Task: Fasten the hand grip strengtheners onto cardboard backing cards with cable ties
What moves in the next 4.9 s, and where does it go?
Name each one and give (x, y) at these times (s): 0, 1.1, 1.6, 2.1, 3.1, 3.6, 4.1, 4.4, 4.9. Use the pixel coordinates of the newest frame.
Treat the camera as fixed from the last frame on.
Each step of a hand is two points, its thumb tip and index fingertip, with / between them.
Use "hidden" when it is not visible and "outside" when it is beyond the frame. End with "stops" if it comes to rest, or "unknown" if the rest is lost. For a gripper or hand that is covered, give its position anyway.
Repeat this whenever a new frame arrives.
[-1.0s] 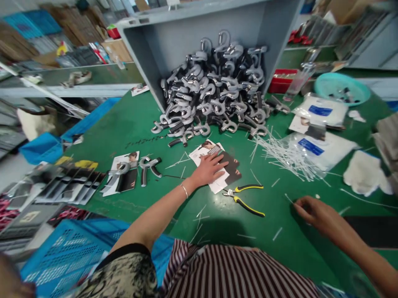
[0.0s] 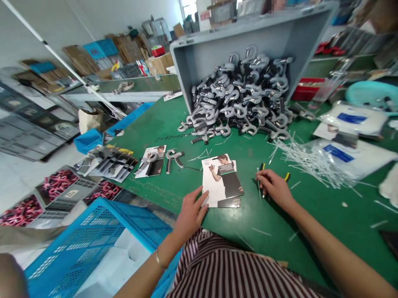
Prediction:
printed cardboard backing card: (222, 179) (234, 191) (226, 180) (231, 176) (229, 173) (236, 179) (235, 185) (235, 187) (231, 178)
white cable tie: (259, 184) hidden hidden hidden (241, 169) (244, 172) (243, 175) (239, 178) (237, 174)
left hand: (206, 207)/(209, 194) (228, 188)/(227, 184) (227, 188)/(226, 181) (233, 183)/(231, 174) (223, 175)/(224, 172) (232, 184)/(233, 183) (229, 188)/(231, 181) (226, 198)/(237, 194) (231, 189)/(236, 179)

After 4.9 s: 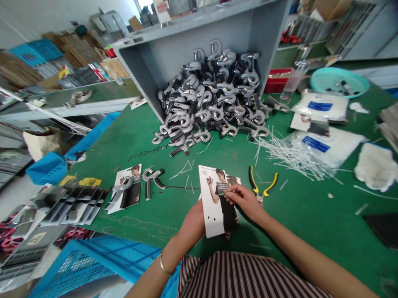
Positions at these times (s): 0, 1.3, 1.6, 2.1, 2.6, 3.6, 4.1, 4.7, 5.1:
printed cardboard backing card: (217, 201) (215, 207) (219, 207) (215, 206) (213, 203) (214, 197) (215, 192) (213, 183) (223, 192)
white cable tie: (224, 190) (216, 197) (215, 199) (207, 210) hidden hidden hidden hidden hidden
white cable tie: hidden hidden hidden hidden hidden hidden hidden (273, 158) (248, 162)
left hand: (220, 211)/(224, 196) (211, 208)/(216, 199) (216, 211)/(224, 205) (213, 206)/(218, 204) (208, 209)/(212, 209) (201, 191)/(209, 189) (209, 197)/(208, 186) (199, 191)/(198, 183) (206, 191)/(209, 188)
right hand: (228, 193)/(227, 193) (222, 197)/(218, 198) (225, 194)/(220, 194) (223, 196)/(218, 196) (224, 196)/(216, 197) (219, 195)/(221, 198) (244, 182)/(243, 186) (273, 164)/(274, 165) (249, 174)/(249, 178)

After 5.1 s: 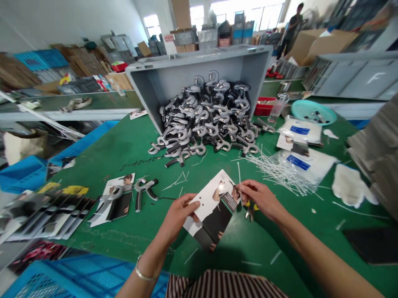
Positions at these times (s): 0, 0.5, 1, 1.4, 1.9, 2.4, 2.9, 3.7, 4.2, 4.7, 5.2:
printed cardboard backing card: (216, 204) (209, 208) (216, 213) (225, 216) (223, 225) (214, 237) (214, 239) (204, 197) (214, 203) (207, 204) (207, 204)
grey and black hand grip strengthener: hidden hidden hidden hidden hidden hidden hidden (246, 147) (243, 145) (232, 157) (212, 206)
white cable tie: (239, 175) (225, 185) (213, 179) (219, 180) (200, 204) (197, 208) (195, 212) (184, 212) (194, 218) hidden hidden
left hand: (200, 201)/(202, 199) (199, 203)/(202, 197) (200, 190)/(205, 189) (206, 204)/(202, 203) (198, 210)/(202, 211) (203, 221)/(208, 218) (195, 214)/(198, 210) (199, 214)/(197, 208) (209, 222)/(207, 216) (184, 199)/(185, 191) (204, 208)/(207, 201)
right hand: (241, 186)/(240, 190) (213, 191)/(213, 191) (205, 190)/(204, 190) (211, 193)/(213, 193) (211, 199)/(211, 200) (211, 214)/(211, 212) (207, 224)/(208, 216) (250, 175)/(246, 177) (239, 141)/(243, 138) (242, 155)/(242, 149) (228, 209)/(226, 206)

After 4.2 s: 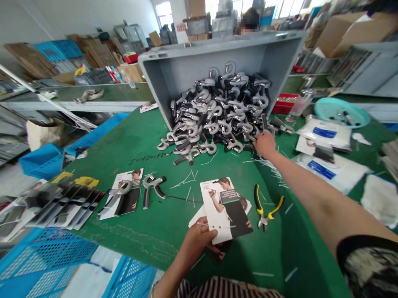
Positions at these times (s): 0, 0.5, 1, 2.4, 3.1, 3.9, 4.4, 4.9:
printed cardboard backing card: (225, 209) (221, 215) (221, 215) (223, 211) (219, 204) (212, 212) (210, 218) (218, 211)
grey and black hand grip strengthener: (258, 147) (250, 162) (225, 216) (224, 211) (221, 209) (216, 217) (213, 217) (219, 213)
left hand: (220, 231)/(216, 222) (194, 204)/(195, 195) (213, 214)/(217, 207) (223, 205)/(225, 205) (234, 229)/(236, 232) (221, 234)/(213, 227) (205, 229)/(210, 227) (213, 226)/(216, 228)
right hand: (253, 142)/(257, 139) (260, 160)/(260, 153) (240, 218)/(238, 214) (224, 209)/(224, 214) (227, 204)/(223, 197) (225, 232)/(229, 236) (223, 234)/(224, 234) (225, 227)/(228, 232)

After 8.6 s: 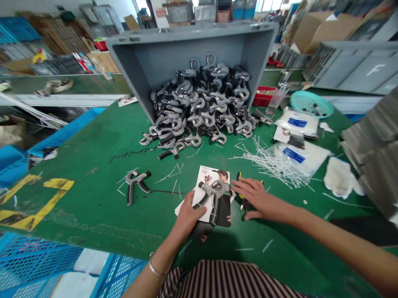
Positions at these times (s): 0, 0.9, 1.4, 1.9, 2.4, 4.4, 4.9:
yellow and black cutting pliers: (246, 197) (253, 193) (247, 228) (245, 222) (238, 223) (263, 203) (263, 203)
printed cardboard backing card: (212, 196) (210, 192) (215, 198) (217, 199) (211, 197) (77, 201) (77, 202)
grey and black hand grip strengthener: (213, 197) (210, 195) (217, 205) (217, 206) (210, 195) (75, 196) (73, 202)
left hand: (205, 208)/(199, 191) (204, 198)/(203, 193) (210, 208)/(209, 195) (211, 211)/(211, 200) (203, 193)/(205, 193) (112, 190)/(100, 184) (193, 197)/(190, 195)
right hand: (242, 219)/(231, 192) (257, 200)/(253, 199) (249, 237)/(243, 235) (241, 226)/(236, 228) (240, 230)/(235, 227) (243, 155)/(242, 157) (245, 139)/(243, 141)

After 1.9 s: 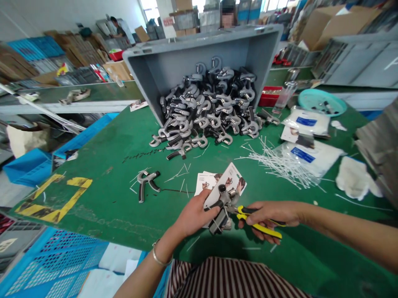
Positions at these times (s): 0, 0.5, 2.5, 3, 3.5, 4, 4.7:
yellow and black cutting pliers: (252, 219) (245, 220) (270, 200) stops
printed cardboard backing card: (224, 197) (218, 195) (97, 197) stops
stack of printed backing cards: (207, 184) (207, 184) (207, 184) (207, 184) (216, 202) (216, 204) (218, 190)
grey and black hand grip strengthener: (224, 204) (216, 194) (96, 192) (94, 197) stops
white cable tie: hidden hidden hidden (252, 145) (287, 140) (238, 196) (223, 179)
left hand: (218, 208)/(218, 198) (210, 192)/(211, 191) (126, 187)/(116, 182) (200, 196)/(197, 194) (203, 193)/(199, 190) (199, 188)/(201, 188) (205, 181)/(207, 176)
right hand: (248, 223)/(243, 226) (247, 228)/(242, 225) (249, 155)/(249, 157) (251, 139)/(249, 142) (290, 131)/(290, 130) (245, 184)/(241, 179) (222, 178)/(219, 179)

